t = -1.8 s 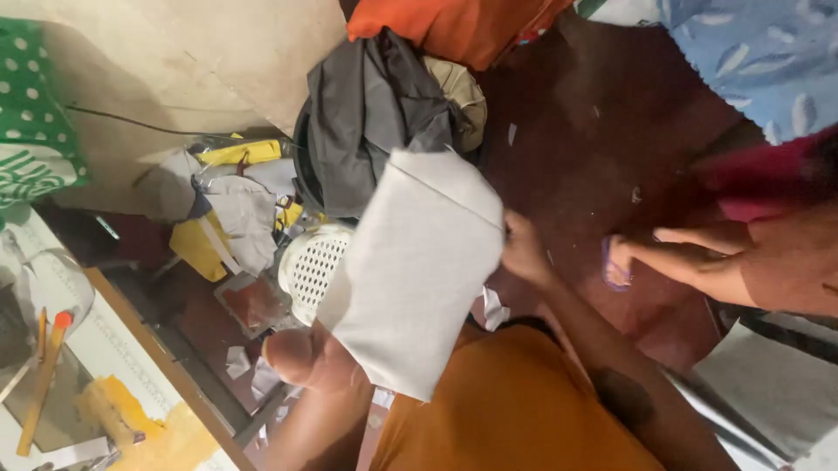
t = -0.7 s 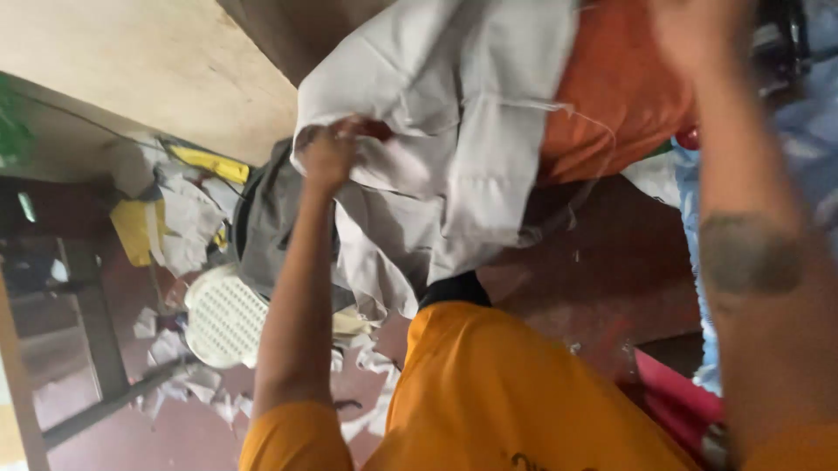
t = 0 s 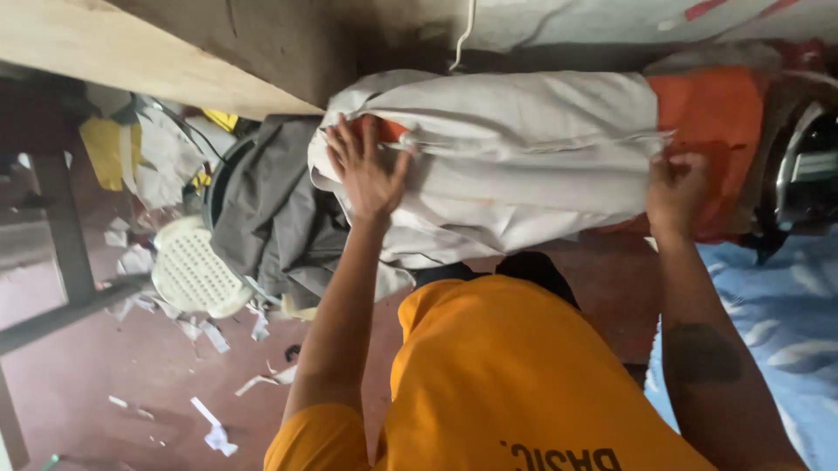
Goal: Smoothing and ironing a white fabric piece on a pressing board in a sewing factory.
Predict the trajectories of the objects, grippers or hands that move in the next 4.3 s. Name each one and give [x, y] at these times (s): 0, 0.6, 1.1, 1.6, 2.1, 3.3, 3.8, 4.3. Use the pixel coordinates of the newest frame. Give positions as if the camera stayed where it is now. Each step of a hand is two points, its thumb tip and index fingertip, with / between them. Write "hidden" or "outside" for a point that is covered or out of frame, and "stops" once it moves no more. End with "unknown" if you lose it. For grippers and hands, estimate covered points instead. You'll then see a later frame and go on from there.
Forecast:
white fabric piece: [498, 164] [491, 150] [496, 141] [496, 143] [498, 148] [484, 143] stops
red spray bottle with black nozzle: [757, 245] [757, 245] [757, 245] [769, 238] [769, 257] [525, 218] [498, 197] [490, 199]
left hand: [412, 151]/[371, 118] [455, 221]/[442, 177] [497, 172]/[500, 159] [493, 157]/[488, 159] [488, 163]/[489, 164] [468, 193]/[450, 159] [407, 159]/[390, 148] [381, 177]/[381, 158]
right hand: [656, 157]/[670, 157] [602, 193]/[613, 183] [669, 256]/[666, 253] [758, 248]/[772, 250] [806, 271]/[819, 275] [490, 186]/[507, 197] [465, 162]/[482, 170] [456, 165]/[478, 173]

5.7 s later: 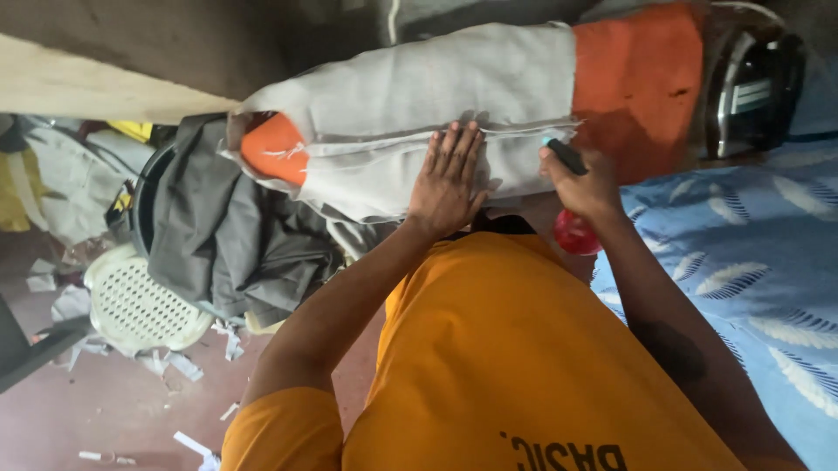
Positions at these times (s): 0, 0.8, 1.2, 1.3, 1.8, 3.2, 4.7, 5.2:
red spray bottle with black nozzle: [575, 205] [615, 188] [569, 186] [544, 184] [620, 194] [719, 169] stops
black and chrome clothes iron: [756, 94] [756, 94] [756, 94] [756, 94] [756, 94] [750, 91] [676, 93] [677, 93]
left hand: [489, 194]/[479, 134] [554, 188]/[552, 125] [513, 181]/[498, 129] [488, 182]/[471, 131] [495, 187]/[478, 131] [550, 136]/[548, 139] [556, 134]/[555, 120] [564, 145]/[564, 117]
right hand: [544, 155]/[552, 176] [576, 139]/[585, 162] [523, 145]/[541, 163] [495, 150]/[517, 166] [594, 145]/[592, 154] [768, 76]/[774, 87] [699, 73]/[696, 52] [692, 66]/[675, 31]

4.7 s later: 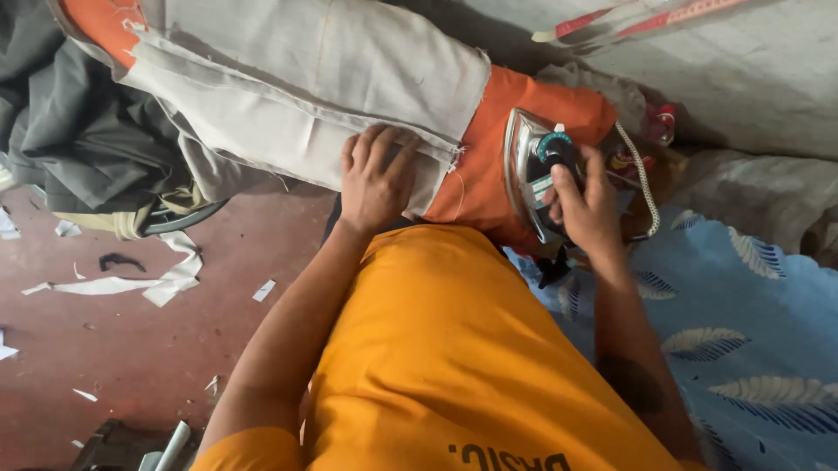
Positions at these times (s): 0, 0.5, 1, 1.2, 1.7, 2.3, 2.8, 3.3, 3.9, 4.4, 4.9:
black and chrome clothes iron: [547, 179] [543, 179] [554, 182] [554, 182] [554, 182] [554, 182] [554, 182] [545, 176] [529, 221] [484, 184] [448, 153]
left hand: [415, 157]/[418, 143] [425, 173]/[433, 145] [388, 159]/[387, 129] [333, 139]/[325, 106] [260, 65]/[210, 42] [238, 82]/[222, 59] [375, 165]/[378, 120] [404, 181]/[409, 134] [404, 183]/[414, 141] [406, 186]/[412, 140] [360, 155]/[342, 102]
right hand: [558, 168]/[570, 149] [550, 157]/[551, 116] [427, 185]/[413, 153] [402, 190]/[401, 134] [399, 186]/[404, 130] [384, 187]/[396, 132] [402, 192]/[412, 138] [558, 156]/[568, 164] [550, 198]/[548, 215] [464, 188]/[496, 191] [434, 161]/[469, 165]

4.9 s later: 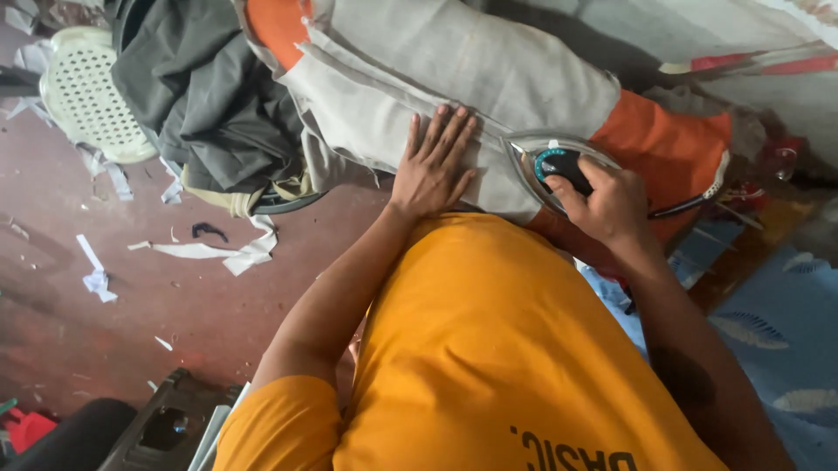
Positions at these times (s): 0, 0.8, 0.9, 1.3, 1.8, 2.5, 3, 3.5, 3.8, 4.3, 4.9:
black and chrome clothes iron: [566, 174] [495, 135] [481, 126] [475, 119] [474, 121] [572, 181] [622, 223] [537, 158] [488, 137] [409, 99] [327, 59]
left hand: [479, 168]/[473, 117] [418, 116]/[398, 70] [405, 107]/[378, 62] [396, 84]/[328, 43] [391, 78]/[325, 43] [473, 119]/[445, 103] [474, 116]/[444, 107] [454, 114]/[439, 100] [388, 79]/[353, 52] [319, 49]/[292, 36] [263, 45]/[261, 38]
right hand: [551, 180]/[585, 188] [475, 138]/[513, 141] [462, 131]/[498, 132] [453, 122]/[485, 122] [451, 115]/[481, 111] [557, 186]/[583, 190] [614, 218]/[639, 235] [525, 164]/[551, 166] [476, 142]/[497, 136] [394, 97]/[420, 97] [299, 45]/[338, 58]

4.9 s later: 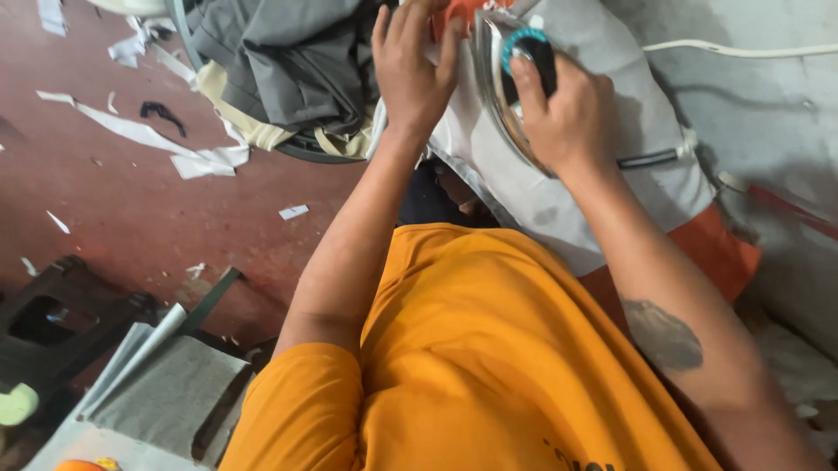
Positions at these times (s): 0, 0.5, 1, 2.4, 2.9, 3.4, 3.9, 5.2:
white fabric piece: [583, 137] [564, 121] [570, 124] [559, 127] stops
black and chrome clothes iron: [530, 85] [577, 189] [573, 179] [580, 193] [571, 164] [595, 205] [612, 258] [655, 304]
left hand: [450, 20]/[449, 8] [503, 50]/[485, 40] [513, 46]/[489, 42] [494, 105]/[506, 53] [503, 122]/[522, 72] [512, 144]/[541, 97] [523, 163]/[550, 114] [587, 272]/[636, 243]
right hand: [520, 63]/[529, 80] [568, 193]/[587, 198] [572, 179]/[595, 195] [578, 195]/[592, 193] [569, 166]/[584, 159] [589, 211]/[631, 171] [610, 265]/[639, 234] [690, 313]/[720, 293]

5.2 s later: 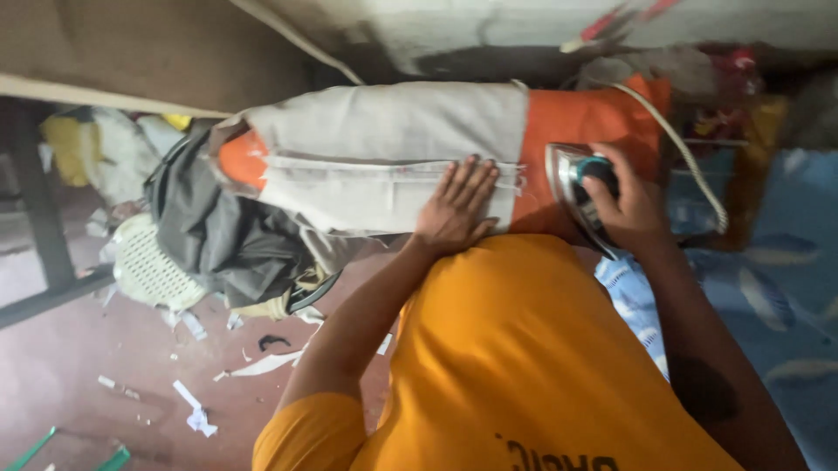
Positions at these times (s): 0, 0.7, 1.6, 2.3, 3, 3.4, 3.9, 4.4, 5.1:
black and chrome clothes iron: [592, 194] [601, 211] [601, 211] [601, 211] [601, 211] [601, 211] [601, 211] [601, 211] [583, 157]
white power cord with black plug: [683, 150] [632, 116] [574, 109] [604, 86] [504, 90] [464, 68] outside [459, 102] hidden
left hand: [500, 223]/[497, 173] [508, 185]/[510, 160] [551, 125]/[571, 110] [413, 74]/[439, 69] [496, 196]/[508, 214] [414, 168]/[435, 159] [364, 185]/[376, 176] [394, 211]/[389, 190] [505, 172]/[475, 146]
right hand: [588, 181]/[597, 143] [641, 132]/[653, 136] unknown

